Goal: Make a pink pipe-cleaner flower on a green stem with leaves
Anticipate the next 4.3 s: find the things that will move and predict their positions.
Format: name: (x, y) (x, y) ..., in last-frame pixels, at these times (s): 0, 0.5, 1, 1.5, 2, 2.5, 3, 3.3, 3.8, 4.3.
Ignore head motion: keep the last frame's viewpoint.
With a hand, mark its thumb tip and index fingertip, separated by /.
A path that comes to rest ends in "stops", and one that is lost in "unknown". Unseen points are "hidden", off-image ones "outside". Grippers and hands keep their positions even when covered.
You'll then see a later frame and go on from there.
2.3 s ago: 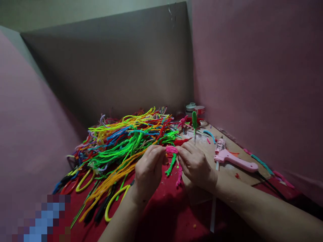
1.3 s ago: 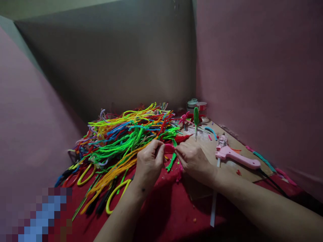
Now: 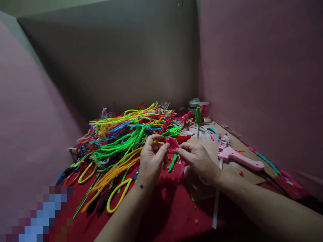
pink pipe-cleaner petal: (173, 145) (169, 152) (170, 154) (182, 133) (175, 140) (171, 145) (172, 144) stops
left hand: (171, 144)/(165, 141) (168, 143)/(167, 147) (168, 145)/(168, 147) (167, 142)/(166, 143) (172, 145)/(171, 147) (173, 147)/(168, 140) (171, 149)/(168, 145) (171, 150)/(169, 147) stops
right hand: (176, 149)/(178, 158) (172, 157)/(178, 162) (172, 161)/(175, 162) (181, 140)/(182, 143) (177, 146)/(180, 152) (179, 147)/(174, 149) stops

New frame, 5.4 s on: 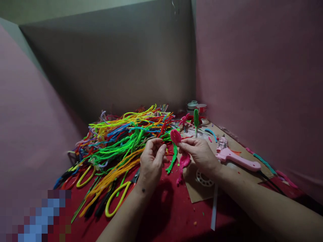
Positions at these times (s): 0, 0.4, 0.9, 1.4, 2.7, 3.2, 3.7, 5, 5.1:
pink pipe-cleaner petal: (176, 138) (173, 141) (170, 144) (170, 143) (165, 143) (164, 140) (154, 137) (159, 141) (159, 141)
pink hot glue gun: (230, 157) (230, 157) (230, 157) (230, 157) (229, 156) (221, 142) (184, 128) (189, 138) (189, 139)
left hand: (167, 145)/(163, 142) (172, 148)/(170, 147) (171, 147)/(169, 150) (175, 150)/(176, 155) (172, 149)/(171, 152) (171, 148)/(171, 148) (161, 144)/(161, 144) (163, 144)/(166, 150) (164, 144)/(166, 151)
right hand: (178, 143)/(177, 148) (175, 147)/(174, 151) (174, 152)/(172, 154) (174, 150)/(174, 144) (233, 158)/(227, 141) (229, 148)/(215, 144) (189, 137)/(187, 137) (195, 149)/(186, 144) (194, 149)/(186, 144)

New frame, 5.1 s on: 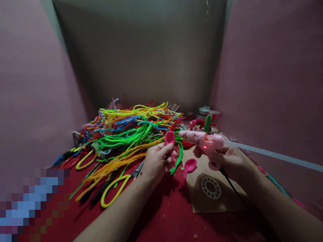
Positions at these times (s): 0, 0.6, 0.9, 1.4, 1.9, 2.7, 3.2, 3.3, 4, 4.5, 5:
right hand: (208, 155)/(198, 148) (208, 156)/(199, 149) (208, 156)/(198, 148) (208, 156)/(198, 147) (207, 156)/(196, 144) (208, 157)/(198, 148) (205, 155)/(193, 141) (206, 155)/(193, 141) (208, 157)/(199, 149) (208, 159)/(202, 154) (208, 158)/(202, 154)

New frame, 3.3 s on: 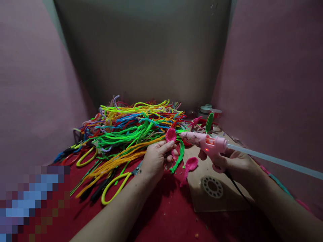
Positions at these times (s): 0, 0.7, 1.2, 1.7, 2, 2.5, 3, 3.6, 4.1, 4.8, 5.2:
right hand: (208, 154)/(196, 140) (210, 156)/(201, 148) (211, 158)/(204, 153) (211, 157)/(204, 152) (212, 158)/(205, 155) (213, 158)/(207, 158) (213, 158)/(206, 156) (213, 159)/(207, 159) (214, 159)/(208, 157) (212, 161)/(207, 159) unknown

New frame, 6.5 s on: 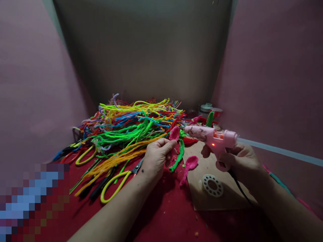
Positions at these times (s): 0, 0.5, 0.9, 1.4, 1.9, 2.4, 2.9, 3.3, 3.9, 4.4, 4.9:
right hand: (215, 153)/(209, 150) (216, 153)/(211, 151) (217, 154)/(213, 153) (216, 155)/(210, 153) (217, 156)/(211, 153) (216, 156)/(209, 152) (216, 155)/(209, 152) (217, 155)/(205, 146) (217, 154)/(207, 151) (217, 153)/(209, 151) (217, 156)/(211, 157)

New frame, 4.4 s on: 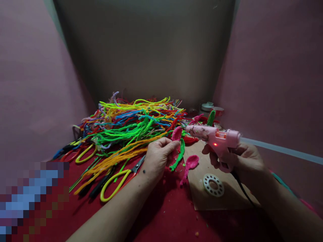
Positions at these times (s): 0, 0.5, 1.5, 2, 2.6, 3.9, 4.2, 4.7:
pink hot glue gun: (218, 138) (216, 141) (219, 140) (219, 138) (217, 143) stops
right hand: (218, 153)/(210, 151) (218, 156)/(213, 157) (220, 157)/(215, 154) (220, 156)/(216, 154) (219, 159)/(213, 160) (220, 160)/(215, 160) (220, 160)/(219, 165) (221, 159)/(221, 165)

